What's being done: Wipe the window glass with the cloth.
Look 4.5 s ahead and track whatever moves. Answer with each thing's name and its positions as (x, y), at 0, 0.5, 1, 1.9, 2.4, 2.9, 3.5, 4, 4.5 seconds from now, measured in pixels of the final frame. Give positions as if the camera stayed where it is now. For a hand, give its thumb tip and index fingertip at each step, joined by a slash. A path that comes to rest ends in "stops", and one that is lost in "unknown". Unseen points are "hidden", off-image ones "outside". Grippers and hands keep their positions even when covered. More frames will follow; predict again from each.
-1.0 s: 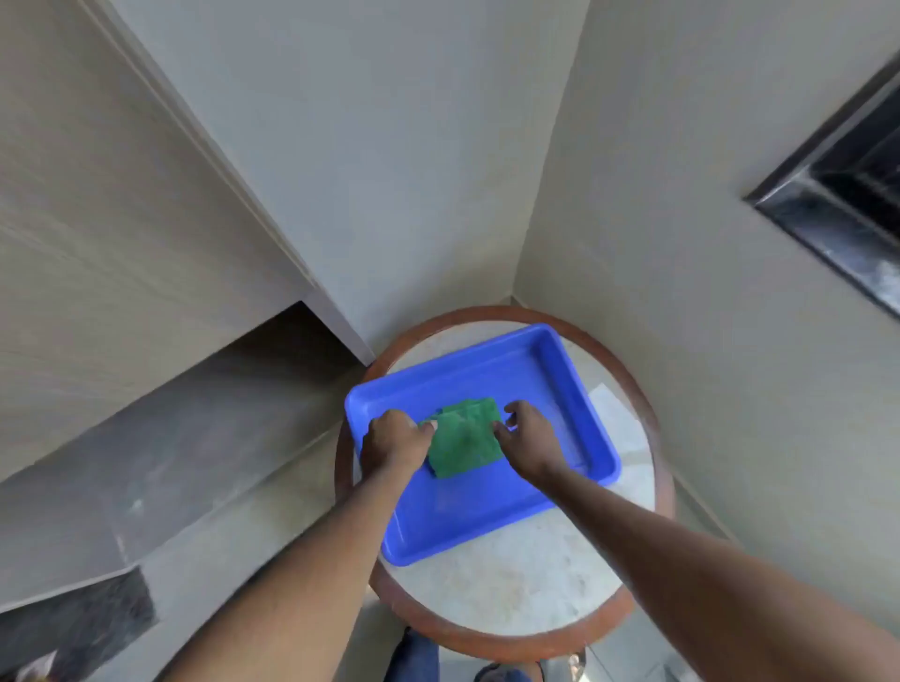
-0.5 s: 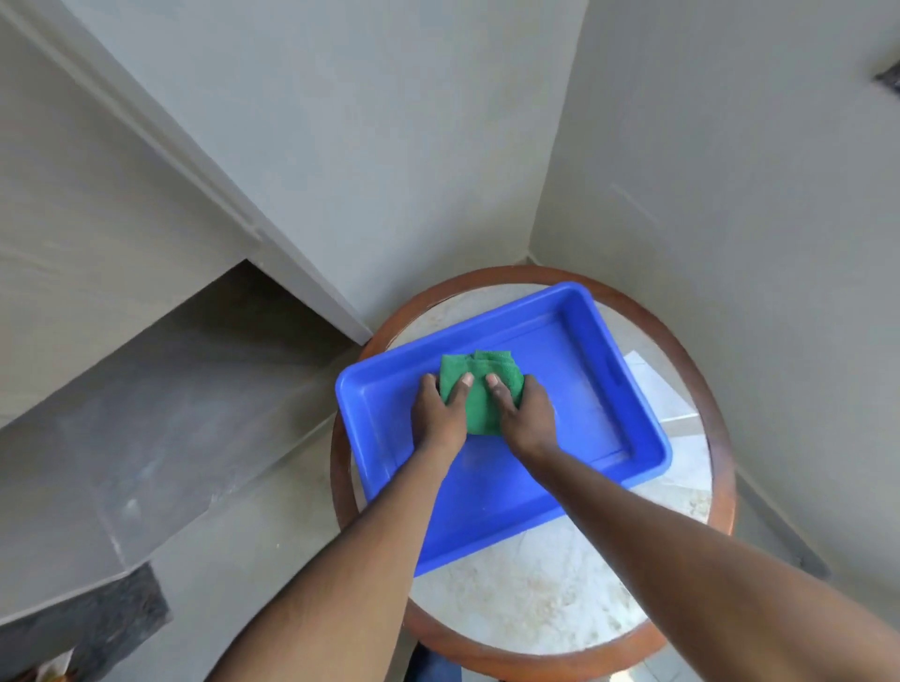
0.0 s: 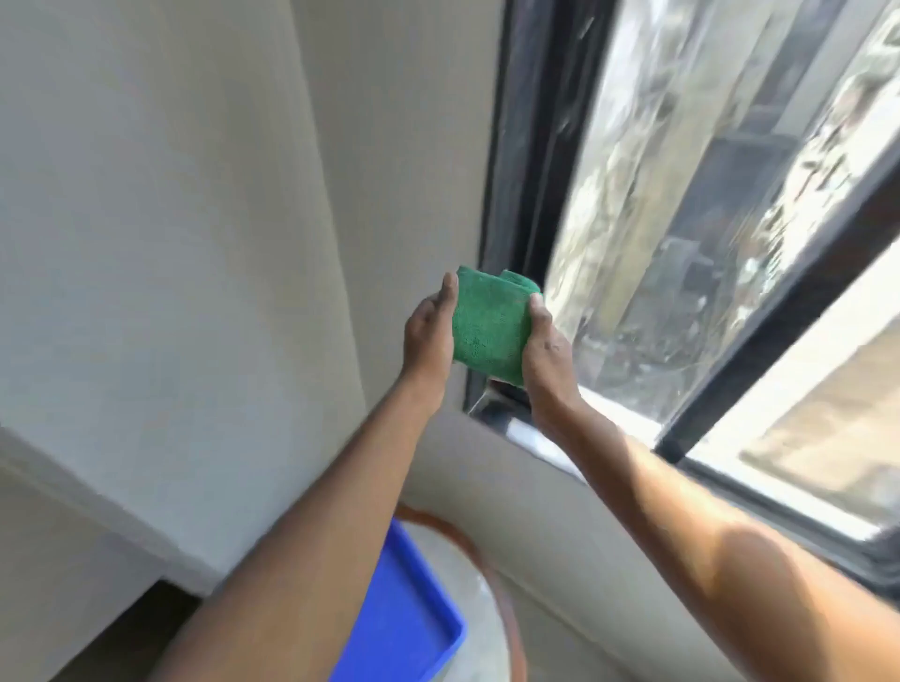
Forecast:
folded green cloth: (494, 325) outside outside outside outside outside outside outside outside
left hand: (460, 280)/(475, 306) outside outside outside outside outside outside outside outside
right hand: (534, 296)/(495, 298) outside outside outside outside outside outside outside outside

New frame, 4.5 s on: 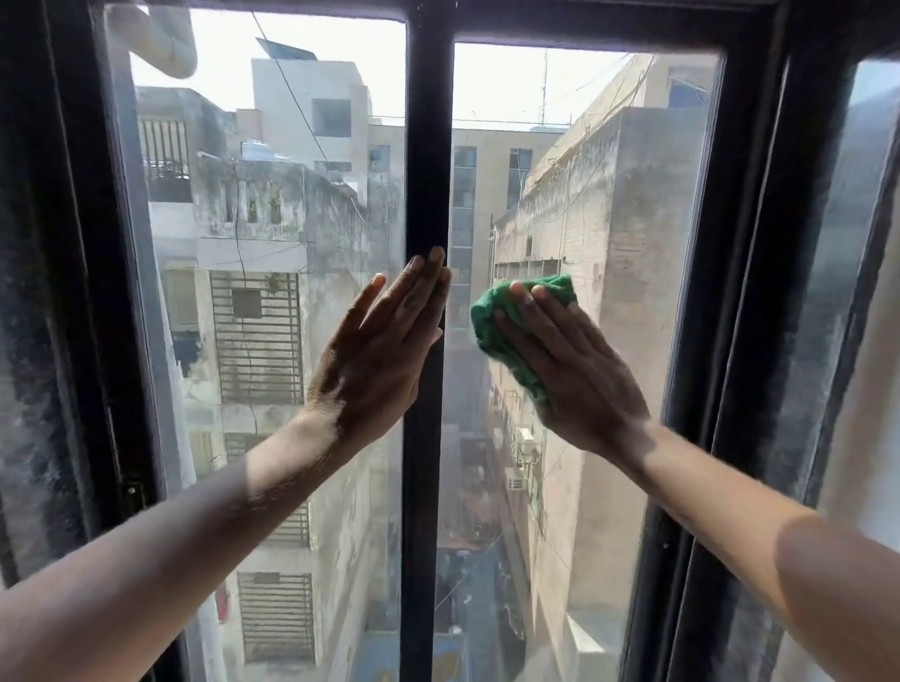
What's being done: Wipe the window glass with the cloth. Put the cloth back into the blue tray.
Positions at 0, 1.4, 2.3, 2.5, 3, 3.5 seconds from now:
folded green cloth: (522, 329) (616, 269) (512, 469) (454, 619) outside outside
left hand: (416, 320)/(432, 264) (417, 323)/(423, 267) (452, 399)/(454, 434) (359, 547)/(423, 588) unknown
right hand: (560, 342)/(534, 276) (587, 328)/(606, 253) (542, 429)/(498, 418) (475, 572)/(437, 545) outside outside

